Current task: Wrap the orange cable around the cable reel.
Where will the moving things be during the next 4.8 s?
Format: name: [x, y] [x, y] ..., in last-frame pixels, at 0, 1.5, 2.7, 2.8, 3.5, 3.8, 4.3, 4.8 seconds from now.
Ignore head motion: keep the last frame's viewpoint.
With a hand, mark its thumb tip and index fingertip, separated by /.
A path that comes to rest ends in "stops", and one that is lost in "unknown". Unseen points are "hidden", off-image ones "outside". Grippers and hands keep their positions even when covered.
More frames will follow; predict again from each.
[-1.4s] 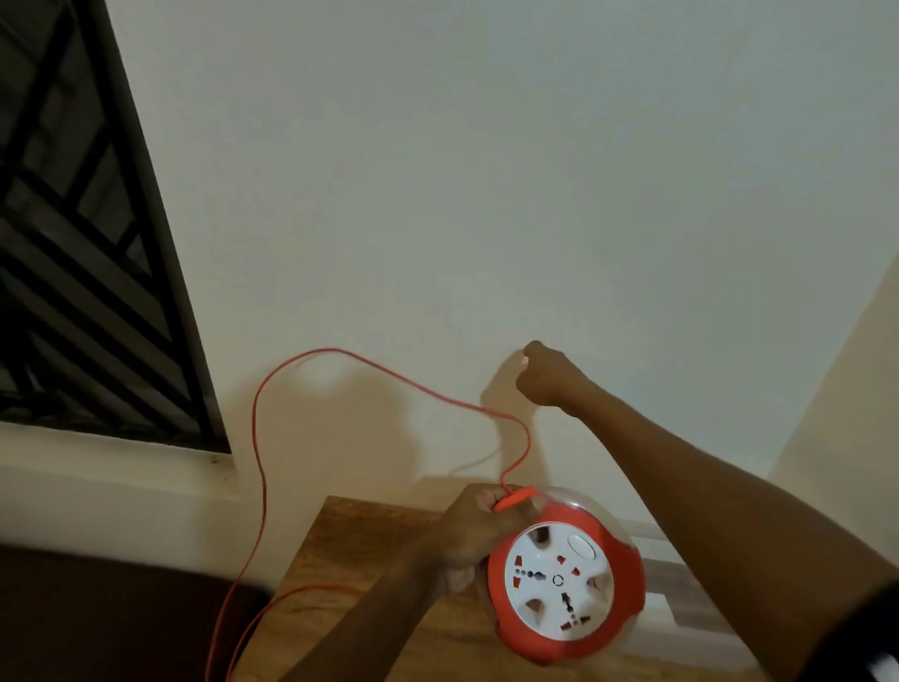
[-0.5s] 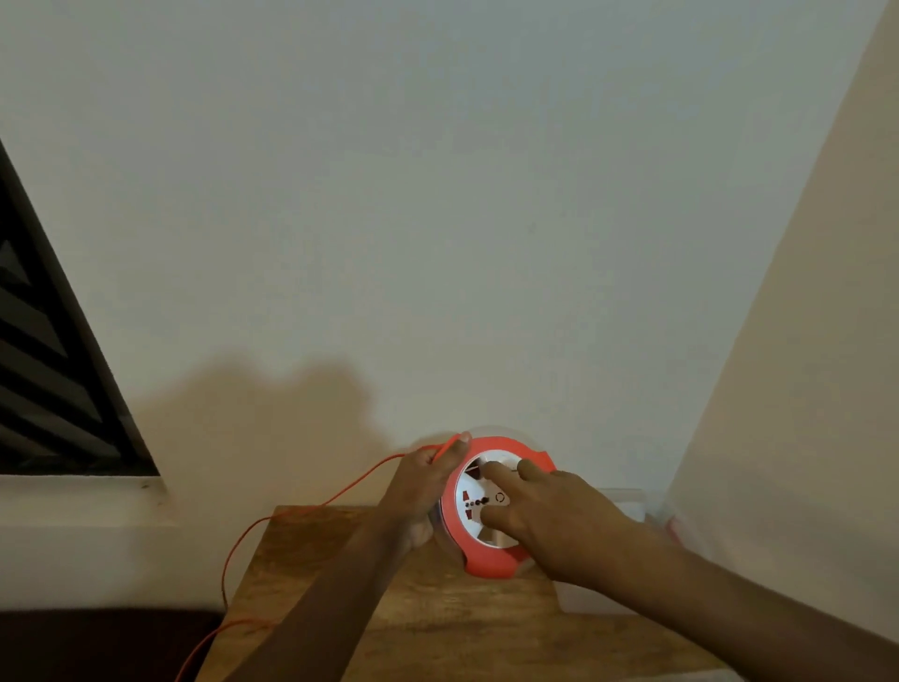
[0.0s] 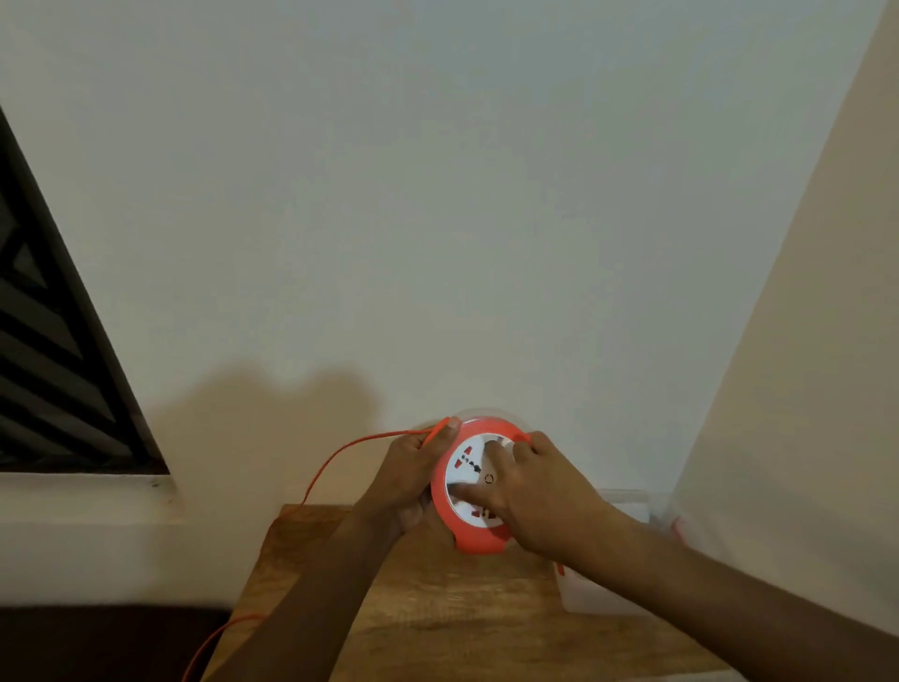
orange and white cable reel: [487, 481] [477, 471] [473, 470] [471, 472] [480, 470] [479, 471] [487, 478] [479, 486]
orange cable with plug: [326, 463] [331, 493] [307, 476] [304, 477] [322, 477] [351, 483] [344, 496] [336, 502]
left hand: [459, 424]/[473, 436] [445, 415]/[453, 423] [433, 419]/[446, 424] [433, 421]/[446, 428] [445, 419]/[454, 422] [448, 417]/[458, 429] [454, 420]/[464, 429] [460, 425]/[463, 438]
right hand: [488, 508]/[453, 476] [456, 500]/[447, 440] [473, 521]/[463, 484] [485, 524]/[471, 496] [465, 497]/[453, 428] [474, 470]/[496, 438] [496, 533]/[467, 503] [487, 533]/[456, 501]

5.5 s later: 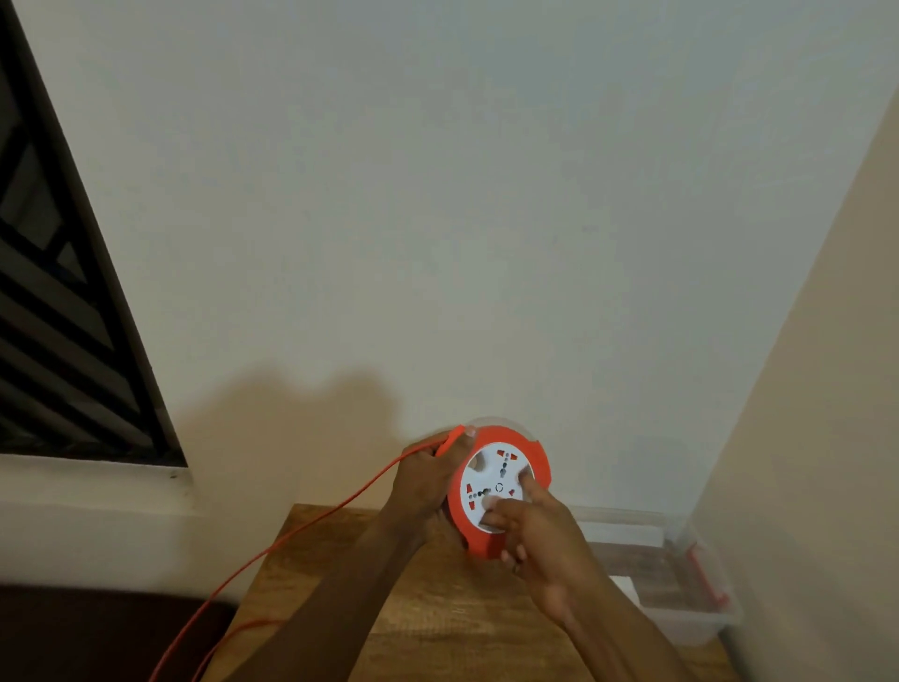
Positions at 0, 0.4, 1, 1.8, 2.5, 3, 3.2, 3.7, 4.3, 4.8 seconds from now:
orange and white cable reel: [499, 488] [502, 489] [502, 499] [496, 478] [500, 493] [503, 489] [506, 494] [499, 488] [503, 464] [490, 469]
orange cable with plug: [324, 515] [329, 519] [364, 503] [364, 495] [376, 485] [389, 478] [389, 483] [389, 463] [366, 469] [367, 466]
left hand: [472, 429]/[478, 446] [479, 431]/[483, 440] [480, 438]/[485, 451] [464, 424]/[470, 432] [479, 432]/[485, 442] [475, 426]/[482, 446] [474, 432]/[482, 451] [473, 428]/[479, 440] [467, 409]/[484, 420] [452, 411]/[464, 419]
right hand: [487, 503]/[516, 469] [504, 550]/[488, 523] [493, 528]/[477, 465] [497, 522]/[488, 498] [499, 537]/[474, 502] [507, 491]/[506, 448] [512, 505]/[510, 457] [503, 526]/[468, 473] [503, 442]/[506, 417] [489, 514]/[473, 489]

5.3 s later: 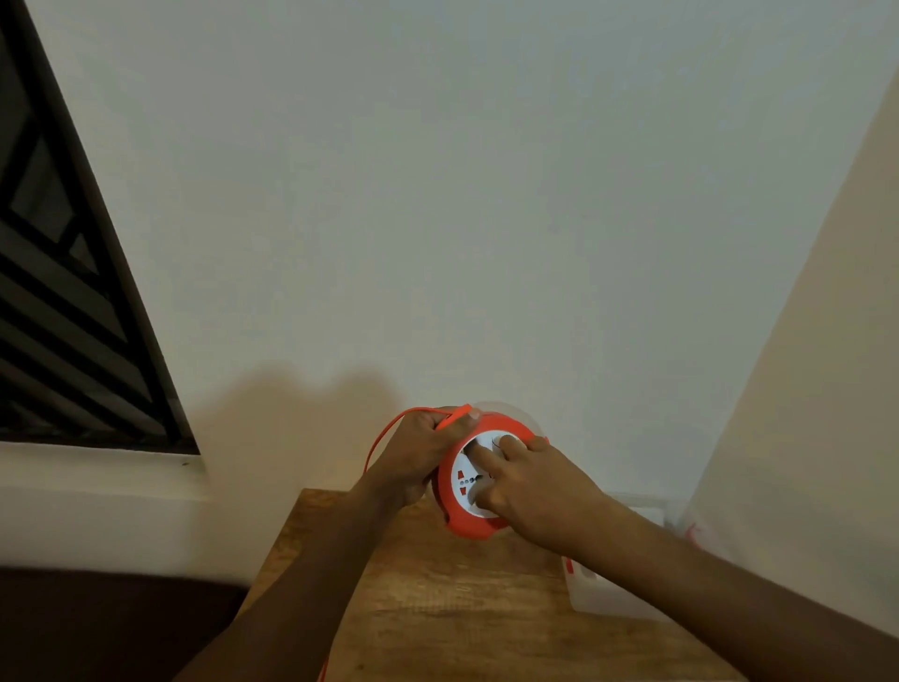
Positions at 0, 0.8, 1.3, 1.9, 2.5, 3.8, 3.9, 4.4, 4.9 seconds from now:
orange and white cable reel: [487, 472] [497, 461] [491, 463] [474, 445] [472, 454] [472, 439] [471, 444] [468, 467] [467, 487]
orange cable with plug: [381, 436] [394, 432] [404, 433] [364, 587] [412, 400] [387, 429] [387, 427] [393, 427] [399, 447]
left hand: [471, 408]/[478, 421] [470, 402]/[478, 413] [478, 409]/[477, 421] [443, 392]/[449, 400] [456, 397]/[459, 403] [429, 394]/[437, 402] [429, 400]/[435, 406] [448, 414]/[447, 420] [452, 436]/[455, 439]
right hand: [501, 508]/[476, 483] [494, 499]/[470, 436] [472, 448]/[502, 432] [487, 506]/[472, 477] [481, 503]/[456, 464] [479, 436]/[483, 400] [473, 446]/[482, 405] [473, 509]/[453, 471] [445, 486]/[484, 441]

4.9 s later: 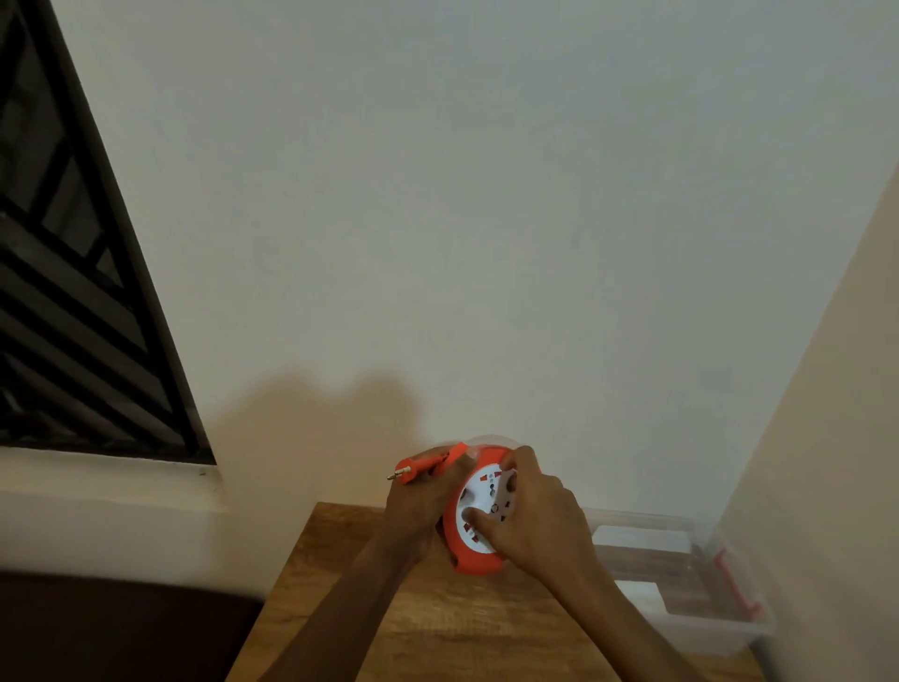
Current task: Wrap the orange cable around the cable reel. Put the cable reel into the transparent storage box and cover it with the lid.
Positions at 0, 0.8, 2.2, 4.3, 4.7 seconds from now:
orange and white cable reel: [486, 508] [477, 492] [349, 602] stops
orange cable with plug: [417, 465] [397, 457] [290, 580] stops
transparent storage box: [671, 581] [671, 581] [671, 581] hidden [485, 563]
left hand: [470, 456]/[473, 458] [444, 443]/[450, 451] [323, 611]/[320, 589] unknown
right hand: [463, 507]/[502, 460] [489, 463]/[505, 458] [385, 602]/[386, 604] outside outside

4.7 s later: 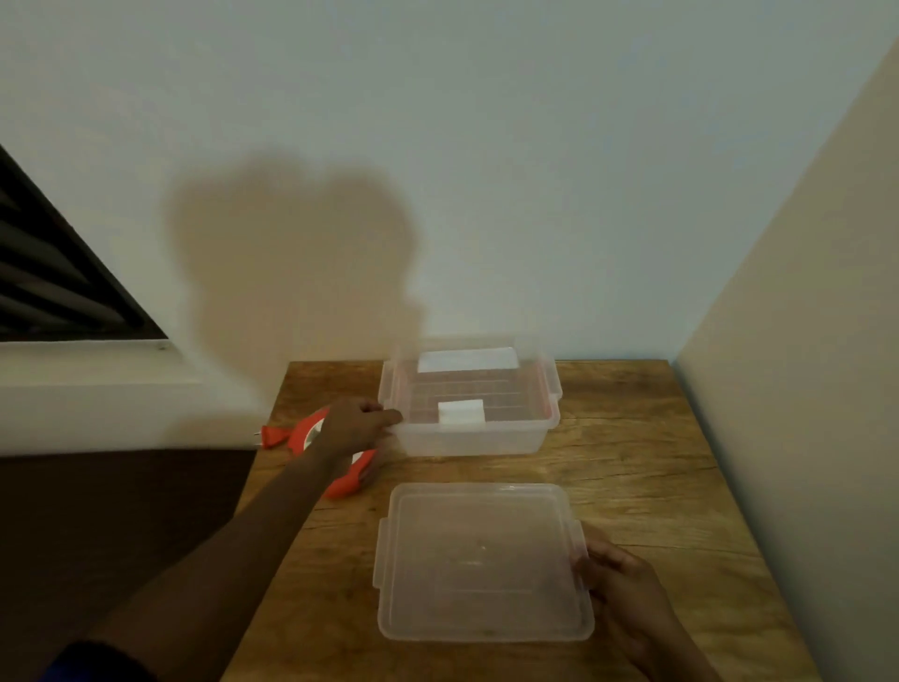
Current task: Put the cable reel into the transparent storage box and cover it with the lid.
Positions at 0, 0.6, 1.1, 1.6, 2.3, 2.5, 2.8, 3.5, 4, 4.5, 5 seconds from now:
orange and white cable reel: [333, 449] [333, 449] [333, 449] [337, 449] [326, 440] [309, 390] [430, 361] [494, 418] [493, 427] stops
orange cable with plug: [274, 436] [274, 436] [274, 436] hidden hidden hidden [373, 404] [442, 456] [442, 461] [436, 455] [436, 455]
transparent storage box: [469, 397] [484, 419] [485, 418] [489, 425] stops
transparent plastic lid: [483, 561] [492, 558] [491, 556] [498, 560] [498, 560] [498, 560] [498, 560] [498, 560] [498, 560] [500, 556] [532, 557]
left hand: [397, 420]/[393, 419] [417, 443]/[405, 431] [417, 442]/[410, 439] [327, 406]/[324, 405] [302, 424]/[295, 436] [289, 386]/[292, 390] [399, 366]/[381, 343] [475, 427]/[474, 409] [478, 431]/[467, 413] [408, 539]/[390, 529] [421, 542]/[423, 541]
right hand: [575, 569]/[567, 547] [578, 567]/[569, 541] [575, 555]/[576, 543] [430, 540]/[427, 520] [324, 454]/[356, 440] [315, 408]/[339, 379] [453, 382]/[487, 345] [515, 420]/[532, 399] [511, 434]/[533, 409] [581, 553]/[583, 540] [644, 552]/[641, 557]

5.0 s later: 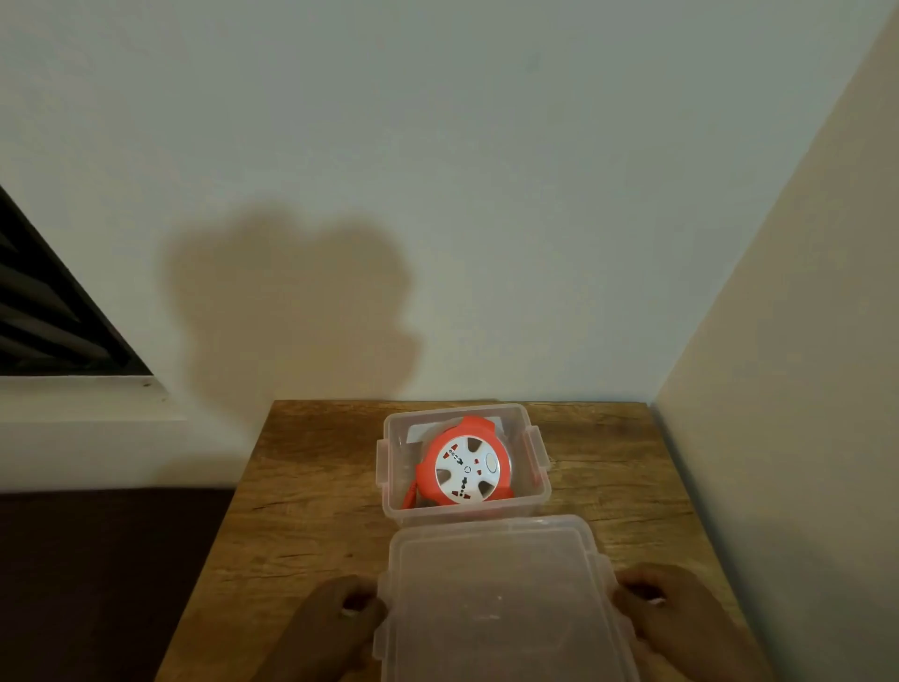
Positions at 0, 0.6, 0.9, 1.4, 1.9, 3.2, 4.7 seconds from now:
orange and white cable reel: [466, 468] [466, 468] [466, 468] [466, 468] [466, 468] [466, 468] [507, 464]
transparent storage box: [464, 465] [464, 465] [464, 465] [464, 465] [464, 465] [470, 474] [503, 471]
transparent plastic lid: [499, 605] [449, 396] [462, 429] [460, 455] [463, 461] [470, 465] [503, 458]
left hand: [389, 589]/[391, 588] [348, 367]/[376, 379] [368, 436]/[369, 422] [383, 467]/[376, 440] [381, 471]/[379, 456] [383, 469]/[399, 468] [440, 467]/[439, 439]
right hand: [609, 599]/[606, 605] [558, 364]/[545, 387] [539, 417]/[545, 400] [534, 452]/[539, 430] [535, 462]/[547, 446] [544, 472]/[542, 465] [587, 467]/[576, 452]

